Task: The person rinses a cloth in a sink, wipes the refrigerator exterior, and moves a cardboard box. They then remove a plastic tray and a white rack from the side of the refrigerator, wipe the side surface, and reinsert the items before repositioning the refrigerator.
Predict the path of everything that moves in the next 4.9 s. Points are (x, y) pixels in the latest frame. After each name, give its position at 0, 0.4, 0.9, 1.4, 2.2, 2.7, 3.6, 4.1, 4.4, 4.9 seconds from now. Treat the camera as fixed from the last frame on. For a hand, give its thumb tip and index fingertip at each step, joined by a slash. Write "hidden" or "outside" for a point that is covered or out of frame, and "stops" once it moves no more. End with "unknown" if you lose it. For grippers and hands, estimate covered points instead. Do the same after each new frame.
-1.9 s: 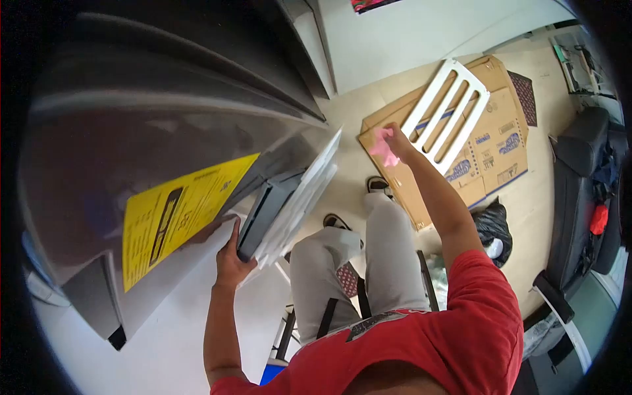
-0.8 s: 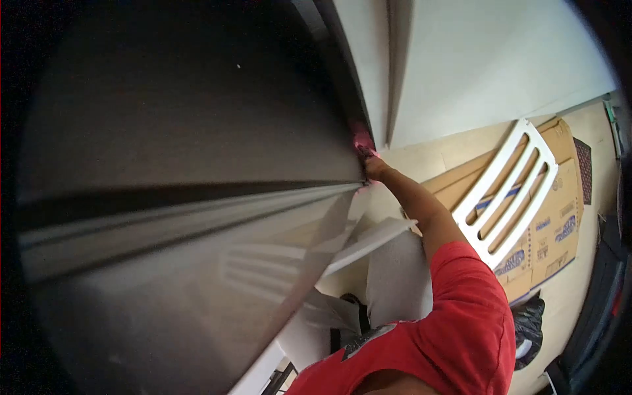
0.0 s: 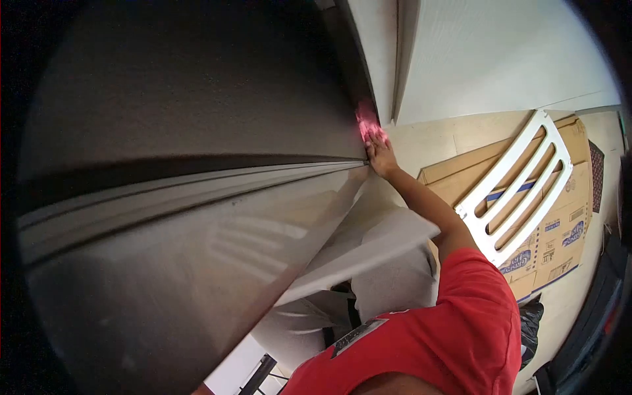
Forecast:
pink cleaning cloth: (370, 128) (364, 119) (411, 137) (445, 120) (354, 78) (380, 98) (415, 130) (450, 126) (435, 136) (495, 134)
gray plastic tray: hidden hidden hidden hidden hidden hidden hidden (253, 273) (250, 267) (241, 267)
thin white patterned panel: (360, 252) (350, 251) (358, 244) (393, 236) (386, 229) (383, 234) (376, 245) (338, 245) (329, 240) (324, 241)
left hand: (204, 332)/(180, 294) (199, 330)/(187, 313) (201, 330)/(187, 309) (201, 332)/(183, 309) (197, 334)/(181, 319) unknown
right hand: (367, 145)/(366, 134) (359, 125)/(360, 123) (411, 152)/(411, 138) (439, 121)/(439, 117) (347, 82)/(348, 74) (350, 80)/(357, 72) (415, 134)/(419, 128) (447, 124)/(449, 118) (444, 131)/(433, 133) (507, 133)/(503, 128)

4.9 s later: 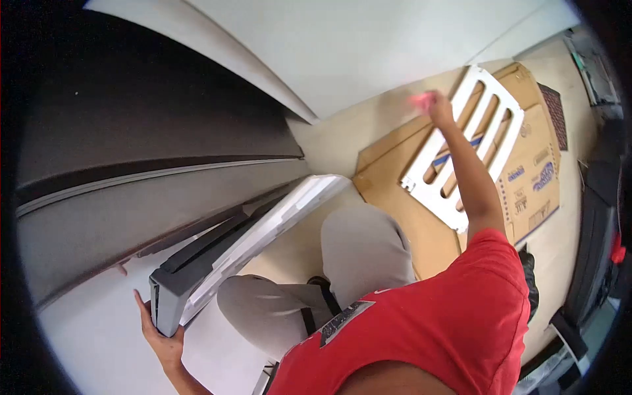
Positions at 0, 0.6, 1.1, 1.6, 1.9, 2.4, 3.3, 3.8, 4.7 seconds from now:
pink cleaning cloth: (423, 101) (418, 242) stops
white slatted plastic rack: (466, 144) (469, 144) (488, 147) (455, 284) (367, 296) (318, 334) (246, 368) (221, 389) outside
gray plastic tray: (202, 267) (168, 309) (144, 333) (157, 366) (165, 385) (179, 352) (175, 360) (176, 383) (170, 391)
thin white patterned panel: (267, 232) (267, 225) (265, 226) (272, 240) (287, 250) (273, 246) (245, 239) (193, 280) (184, 304)
left hand: (174, 327)/(136, 290) (174, 321)/(136, 292) (172, 310)/(146, 278) (194, 347)/(154, 309) (206, 375)/(165, 336) (234, 378)/(184, 333) (207, 383)/(184, 354) outside/(179, 380) outside/(170, 393)
right hand: (433, 96)/(430, 93) (428, 212)/(434, 179) (474, 209)/(480, 172) (508, 344)/(513, 293) (345, 369)/(380, 319) (256, 358)/(304, 341) (210, 371)/(214, 352) (193, 394)/(197, 373) outside

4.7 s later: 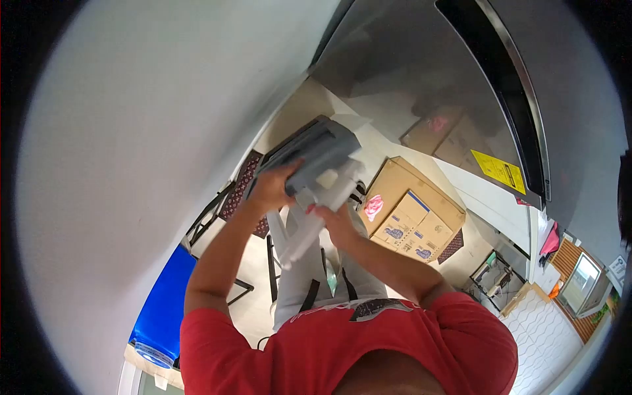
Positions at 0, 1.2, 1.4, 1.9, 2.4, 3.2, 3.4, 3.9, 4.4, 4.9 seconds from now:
white slatted plastic rack: (314, 212) (291, 141) (304, 141) stops
gray plastic tray: (306, 156) (258, 129) (269, 116) (272, 127) stops
thin white patterned panel: (348, 124) (313, 95) (318, 99) stops
silver Samsung refrigerator: (484, 84) (484, 84) (484, 84) (520, 18) (523, 12) (560, 39) (579, 53) hidden hidden hidden
left hand: (293, 200)/(301, 157) (254, 159)/(254, 135) (275, 133)/(270, 105) unknown
right hand: (317, 209)/(322, 192) (287, 142)/(285, 146) (385, 165)/(376, 161) (607, 270)/(611, 246) (611, 270)/(611, 246) unknown

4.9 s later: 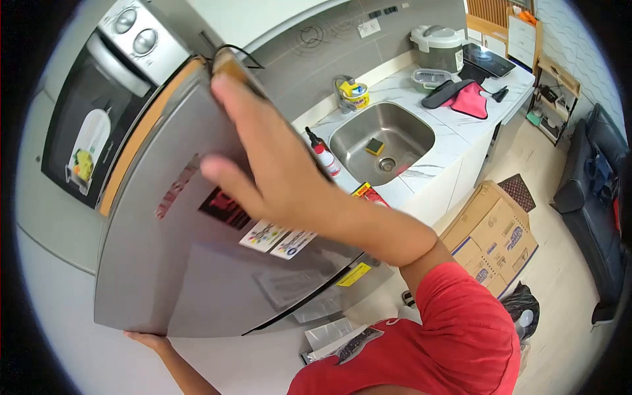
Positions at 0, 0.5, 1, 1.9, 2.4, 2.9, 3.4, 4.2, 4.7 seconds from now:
white slatted plastic rack: (331, 350) (331, 350) (331, 350) (334, 367) (338, 364) (307, 341) (310, 340) (314, 351) (339, 351)
gray plastic tray: (306, 358) (306, 358) (306, 358) (308, 377) (308, 374) (278, 357) (280, 355) (277, 364) (277, 364)
thin white patterned panel: (329, 333) (329, 333) (329, 333) (329, 333) hidden hidden hidden (327, 359) (325, 365)
silver Samsung refrigerator: (217, 237) (219, 254) (305, 265) stops
left hand: (123, 335)/(126, 317) (129, 335)/(135, 327) (213, 365)/(208, 361) (333, 380)/(313, 381) (344, 378)/(322, 377) (313, 362)/(293, 358) (315, 358)/(295, 355) (337, 376)/(335, 377) (341, 375)/(337, 375)
right hand: (219, 163)/(230, 91) (372, 248)/(364, 244) (385, 300)/(385, 298) (315, 365)/(328, 356) (325, 368)/(327, 357) (292, 346)/(298, 340) (297, 341)/(303, 337) (295, 348)/(299, 344) (330, 352)/(329, 346)

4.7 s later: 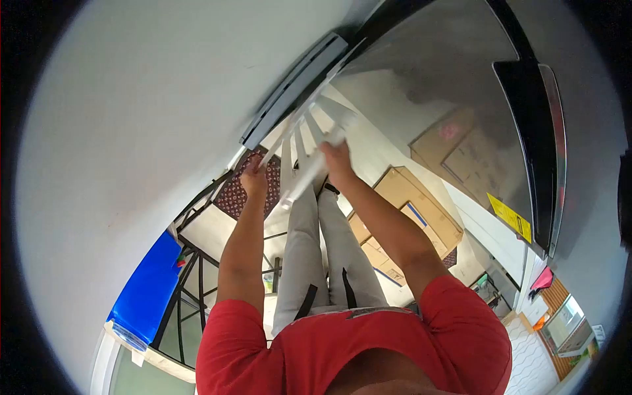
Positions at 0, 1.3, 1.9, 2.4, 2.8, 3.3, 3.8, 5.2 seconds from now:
white slatted plastic rack: (311, 143) (330, 69) (330, 78) (348, 62) (344, 68) (356, 60) (349, 63) (333, 67)
gray plastic tray: (293, 89) (293, 89) (301, 63) (335, 48) (334, 44) (335, 32) (329, 44) (344, 53)
thin white patterned panel: (281, 138) (262, 170) (231, 191) stops
left hand: (264, 161)/(258, 154) (242, 235)/(237, 222) (267, 92)/(278, 95) (296, 76)/(298, 85) (309, 87)/(303, 62) (315, 88)/(310, 50) (311, 84)/(307, 59) (301, 85)/(303, 61)
right hand: (320, 144)/(325, 132) (337, 39)/(337, 46) (290, 97)/(313, 86) (310, 79)/(324, 74) (301, 95)/(313, 85) (305, 88)/(322, 73) (312, 79)/(322, 71) (308, 85)/(328, 74)

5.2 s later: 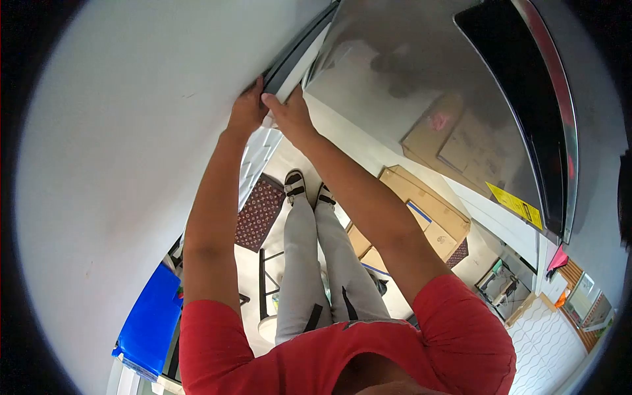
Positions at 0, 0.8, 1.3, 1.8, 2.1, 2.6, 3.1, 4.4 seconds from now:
white slatted plastic rack: (296, 74) (286, 118) (306, 143) (282, 135) stops
gray plastic tray: (291, 56) (270, 107) (273, 131) (251, 129) (253, 138) (346, 204) stops
left hand: (264, 99)/(262, 74) (252, 166)/(236, 134) (264, 195)/(246, 162) (244, 216)/(221, 174) (245, 191)/(222, 151) unknown
right hand: (264, 98)/(287, 82) (247, 166)/(262, 141) (269, 187)/(283, 164) (290, 203)/(296, 200) (479, 224)/(472, 216) unknown

